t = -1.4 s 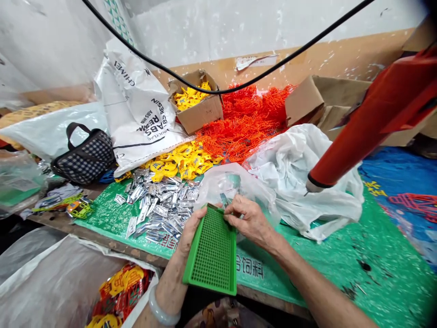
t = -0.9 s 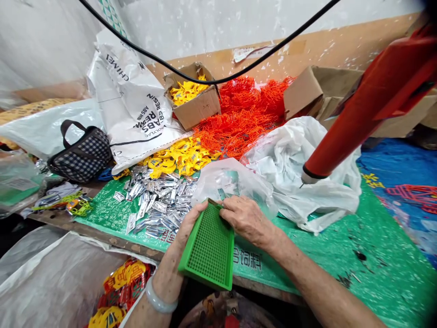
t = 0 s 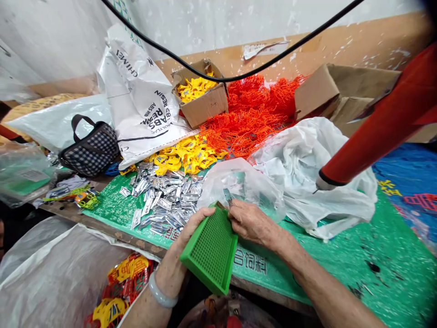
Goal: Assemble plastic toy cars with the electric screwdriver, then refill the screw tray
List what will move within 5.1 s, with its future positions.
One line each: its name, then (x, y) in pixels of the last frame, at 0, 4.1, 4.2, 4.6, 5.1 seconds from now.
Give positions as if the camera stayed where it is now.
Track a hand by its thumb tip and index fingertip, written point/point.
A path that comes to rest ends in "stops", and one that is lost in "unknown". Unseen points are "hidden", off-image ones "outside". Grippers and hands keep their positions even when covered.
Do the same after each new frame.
green perforated screw tray: (211, 250) (215, 237) (230, 244) (225, 242) (217, 237)
right hand: (235, 217)/(234, 223) (226, 205)/(225, 203) (228, 208)/(227, 211) (229, 210)/(227, 216) (233, 208)/(231, 213)

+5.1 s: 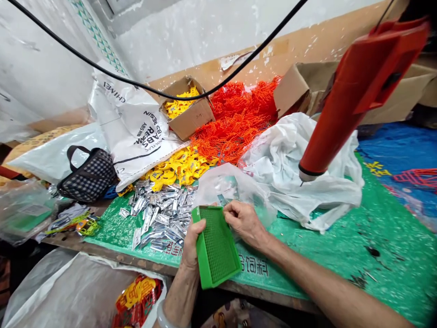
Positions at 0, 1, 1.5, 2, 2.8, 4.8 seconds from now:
green perforated screw tray: (215, 246) (228, 232) (229, 220) (224, 244) (226, 251) (221, 245)
right hand: (228, 213)/(227, 219) (217, 202)/(229, 207) (228, 208)/(236, 210) (231, 205)/(230, 212) (224, 209)/(227, 217) (219, 222)/(226, 229)

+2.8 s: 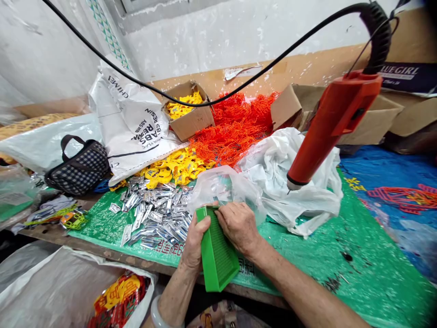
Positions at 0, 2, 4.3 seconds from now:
green perforated screw tray: (217, 250) (214, 242) (200, 254)
left hand: (209, 217)/(213, 202) (221, 247)/(211, 213) (210, 236)/(200, 212)
right hand: (218, 210)/(220, 218) (213, 221)/(219, 228) unknown

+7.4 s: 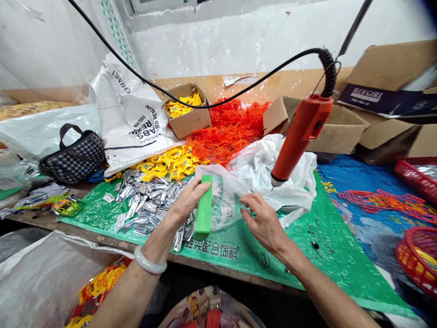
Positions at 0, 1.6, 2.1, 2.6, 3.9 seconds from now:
green perforated screw tray: (204, 206) hidden (223, 277) (218, 275) (224, 259)
right hand: (243, 208)/(236, 203) (248, 235)/(248, 234) (298, 241)/(294, 240) (240, 259)/(234, 232) (239, 259)/(235, 246)

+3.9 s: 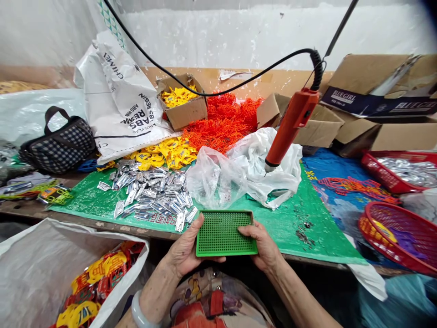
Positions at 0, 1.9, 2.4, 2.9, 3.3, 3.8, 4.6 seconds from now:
green perforated screw tray: (226, 233) (254, 216) stops
small clear plastic screw bowl: hidden hidden hidden (329, 173) (299, 209) (265, 202) (263, 208)
right hand: (240, 230)/(236, 221) (256, 157)/(258, 154) (303, 145)/(301, 147) (331, 178)/(332, 177) (321, 209)/(310, 200) (280, 203)/(275, 192) (281, 208)/(276, 193)

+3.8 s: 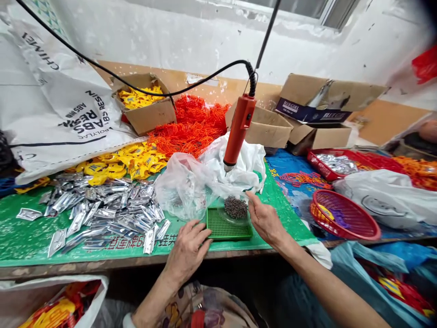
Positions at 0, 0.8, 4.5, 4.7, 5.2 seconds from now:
small clear plastic screw bowl: (237, 205) (236, 211) (280, 163) stops
left hand: (208, 238)/(211, 232) (208, 239)/(211, 232) (208, 238)/(212, 231) (207, 239)/(211, 229) (212, 223)/(213, 220)
right hand: (250, 204)/(245, 193) (252, 208)/(246, 195) (268, 177)/(268, 177) (253, 214)/(252, 210) (247, 222)/(247, 218)

